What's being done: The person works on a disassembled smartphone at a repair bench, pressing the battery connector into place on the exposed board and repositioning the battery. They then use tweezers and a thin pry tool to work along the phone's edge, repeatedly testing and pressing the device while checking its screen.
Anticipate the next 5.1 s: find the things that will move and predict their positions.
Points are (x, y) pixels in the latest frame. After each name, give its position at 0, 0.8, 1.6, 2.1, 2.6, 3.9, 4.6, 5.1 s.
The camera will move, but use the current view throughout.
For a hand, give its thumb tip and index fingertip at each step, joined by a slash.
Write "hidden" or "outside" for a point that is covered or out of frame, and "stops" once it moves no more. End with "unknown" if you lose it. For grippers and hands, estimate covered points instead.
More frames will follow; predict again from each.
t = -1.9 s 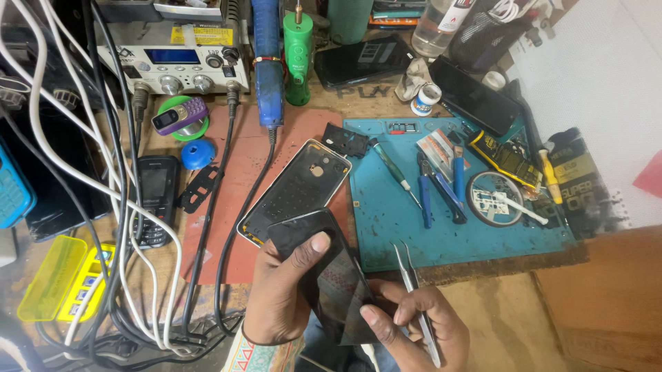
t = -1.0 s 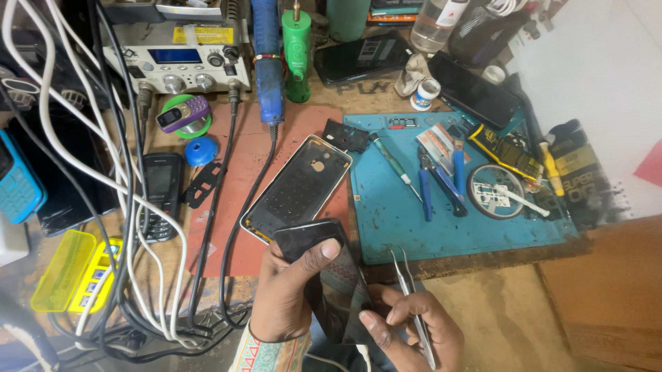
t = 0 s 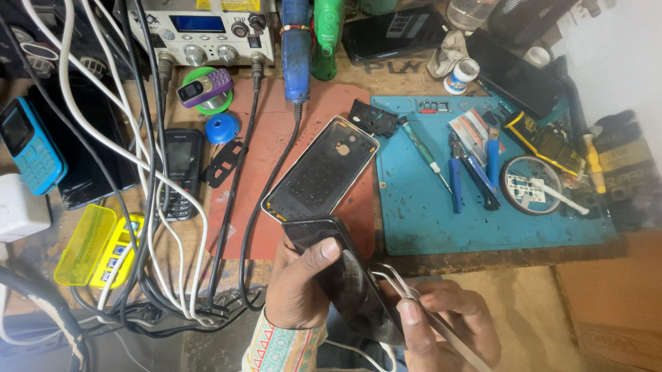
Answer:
black smartphone with exposed orange battery: (345, 279) (344, 282) (343, 272) (342, 275) (341, 225) (334, 227) (322, 248) (322, 254)
curved metal tweezers: (434, 320) (458, 327) outside outside (426, 338) (466, 347) (445, 367) (442, 371)
white charging cable: (388, 352) (385, 356) (395, 332) (396, 330) (406, 299) (416, 297) (393, 313) (394, 315)
phone back cover with gold rim: (321, 172) (321, 172) (321, 172) (321, 172) (331, 173) (348, 140) stops
left hand: (333, 246)/(331, 230) (333, 245)/(332, 229) (320, 227)/(322, 206) (331, 247)/(324, 217) (316, 173)/(314, 160) (295, 179)/(297, 168) (283, 201)/(281, 182) (290, 210)/(286, 190)
right hand: (407, 308)/(427, 302) (449, 315)/(445, 302) (389, 336)/(411, 324) (384, 338)/(405, 323) (389, 296)/(409, 288) (413, 310)/(430, 289) (393, 326)/(401, 302) (391, 329)/(402, 306)

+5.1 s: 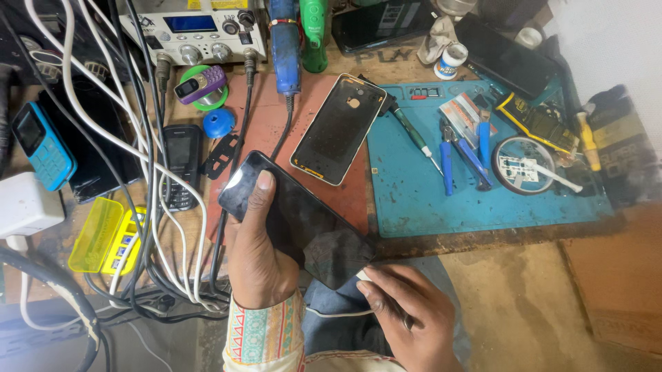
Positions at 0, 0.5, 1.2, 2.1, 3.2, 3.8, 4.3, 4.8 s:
black smartphone with exposed orange battery: (296, 220) (305, 240) (301, 251) (307, 205) (315, 204) (316, 200) (313, 216) (318, 258)
curved metal tweezers: (407, 321) (434, 337) hidden hidden hidden hidden hidden hidden
white charging cable: (365, 276) (363, 305) (356, 320) (357, 257) (363, 253) (363, 249) (357, 271) (353, 326)
left hand: (264, 181)/(263, 166) (288, 197)/(289, 174) (287, 210)/(292, 194) (288, 178)/(290, 169) (271, 169)/(297, 163) (272, 165)/(299, 161) (281, 180)/(298, 175) (262, 197)/(316, 186)
right hand: (364, 288)/(371, 267) (378, 317)/(392, 288) (391, 354)/(401, 349) (357, 270)/(354, 258) (360, 267)/(358, 252) (360, 265)/(357, 257) (363, 277)/(364, 265) (380, 313)/(372, 293)

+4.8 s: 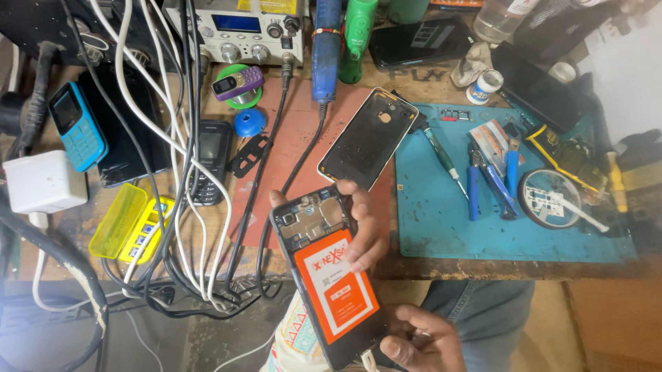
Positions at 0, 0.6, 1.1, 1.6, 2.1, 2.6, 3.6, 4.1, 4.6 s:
black smartphone with exposed orange battery: (330, 276) (359, 258) (362, 257) (365, 258) (366, 260) (371, 259) (371, 259) (366, 274) (358, 280)
white charging cable: (369, 362) (380, 339) (380, 334) (379, 335) (378, 337) (377, 333) (372, 330) (376, 345) (381, 361)
left hand: (282, 207)/(343, 202) (294, 209)/(385, 196) (296, 206)/(389, 195) (299, 209)/(393, 199) (302, 210)/(392, 199) (307, 210)/(395, 199) (307, 206)/(390, 196) (319, 240)/(367, 211) (355, 239)/(362, 222)
right hand: (386, 342)/(379, 318) (401, 330)/(399, 308) (404, 333)/(404, 310) (405, 333)/(406, 312) (406, 334)/(407, 312) (407, 331)/(407, 308) (407, 333)/(408, 311) (409, 310)/(385, 314) (394, 319)/(378, 346)

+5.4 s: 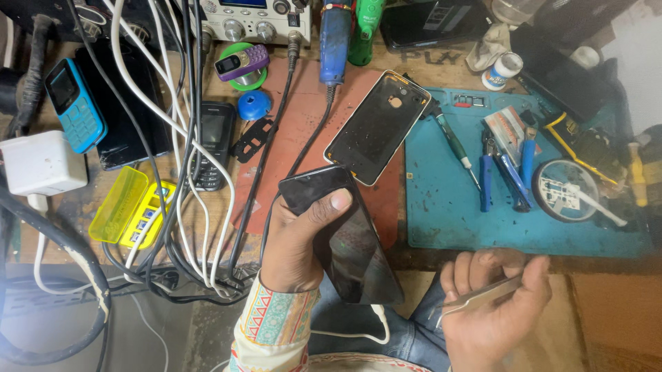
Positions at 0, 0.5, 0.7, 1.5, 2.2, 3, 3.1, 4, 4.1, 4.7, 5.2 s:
black smartphone with exposed orange battery: (341, 236) (320, 260) (326, 259) (360, 261) (344, 225) (347, 185) (348, 186) (382, 200) stops
curved metal tweezers: (484, 296) (384, 323) (378, 329) (453, 287) (458, 216) (428, 197) (427, 188) (464, 201) stops
white charging cable: (380, 313) (387, 317) (391, 318) (404, 325) (388, 292) (385, 237) (385, 241) (419, 267) (419, 266) (415, 269) (413, 269)
left hand: (341, 199)/(342, 184) (284, 237)/(314, 237) (288, 242)/(316, 241) (374, 252)/(373, 237) (344, 198)/(347, 187) (342, 150)/(350, 137) (348, 150)/(354, 137) (392, 163)/(392, 149) stops
right hand: (553, 271)/(491, 276) (388, 325)/(378, 319) (374, 347)/(371, 338) (414, 307)/(452, 278) (469, 231)/(475, 204) (404, 187)/(409, 181) (409, 183)/(413, 177) (435, 195)/(447, 186) stops

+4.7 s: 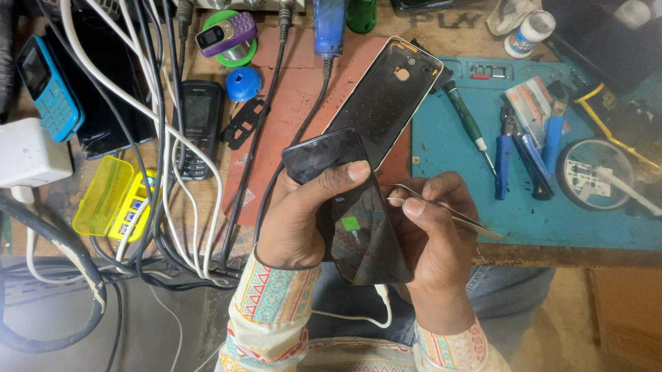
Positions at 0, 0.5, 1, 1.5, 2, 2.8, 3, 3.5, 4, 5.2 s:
black smartphone with exposed orange battery: (349, 210) (346, 210) (342, 213) (346, 212) (346, 210) (344, 210) (345, 211) (342, 214) (332, 222) (322, 229)
curved metal tweezers: (445, 211) (444, 213) (440, 217) (442, 215) (444, 216) (444, 219) (444, 220) (445, 229) (429, 256) (427, 230)
white charging cable: (383, 292) (379, 294) (373, 298) (379, 296) (379, 293) (378, 293) (380, 292) (387, 289) (383, 292) (362, 306)
left hand: (357, 169)/(362, 147) (356, 169)/(362, 143) (350, 172)/(356, 150) (354, 174)/(356, 155) (355, 173)/(357, 154) (354, 174)/(357, 153) (354, 174)/(359, 150) (340, 182)/(343, 165) (316, 195)/(329, 184) (314, 205)/(330, 181)
right hand: (414, 201)/(429, 194) (413, 203)/(428, 195) (410, 206)/(424, 198) (410, 207)/(425, 199) (413, 206)/(428, 199) (412, 211)/(427, 202) (410, 211)/(427, 203) (412, 223)/(429, 216) (388, 250)/(414, 245) (385, 235)/(401, 220)

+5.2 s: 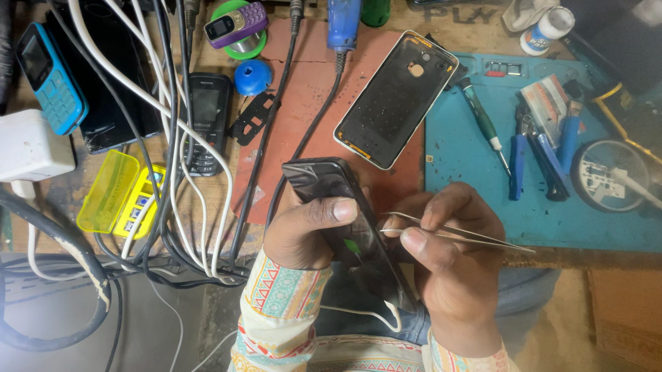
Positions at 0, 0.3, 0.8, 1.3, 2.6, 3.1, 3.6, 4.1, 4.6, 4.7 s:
black smartphone with exposed orange battery: (350, 231) (351, 235) (309, 265) (312, 254) (395, 244) (385, 236) (386, 246) (388, 246) (378, 252) (375, 252)
curved metal tweezers: (458, 234) (467, 238) (410, 313) (387, 314) (494, 300) (484, 292) (483, 305) (495, 307) (486, 331) (484, 334)
white charging cable: (393, 310) (398, 313) (341, 368) outside (406, 337) (394, 325) (396, 337) (397, 337) (391, 349) (387, 350)
tiny phone side button: hidden hidden hidden hidden hidden hidden (420, 249) (420, 250) (411, 264) (408, 268)
left hand: (343, 207)/(355, 182) (338, 216)/(351, 200) (237, 203)/(328, 173) (271, 193)/(335, 164) (413, 179)/(381, 159) (400, 172)/(372, 153) (400, 183)/(374, 164) (398, 183)/(373, 162) (377, 181)/(364, 163) (372, 183)/(360, 162)
right hand: (414, 237)/(431, 223) (430, 232)/(443, 220) (330, 327)/(381, 291) (316, 312)/(361, 298) (430, 259)/(480, 271) (424, 254)/(465, 263) (420, 265)/(472, 275) (423, 261)/(473, 280) (419, 296)/(459, 312) (419, 294)/(462, 313)

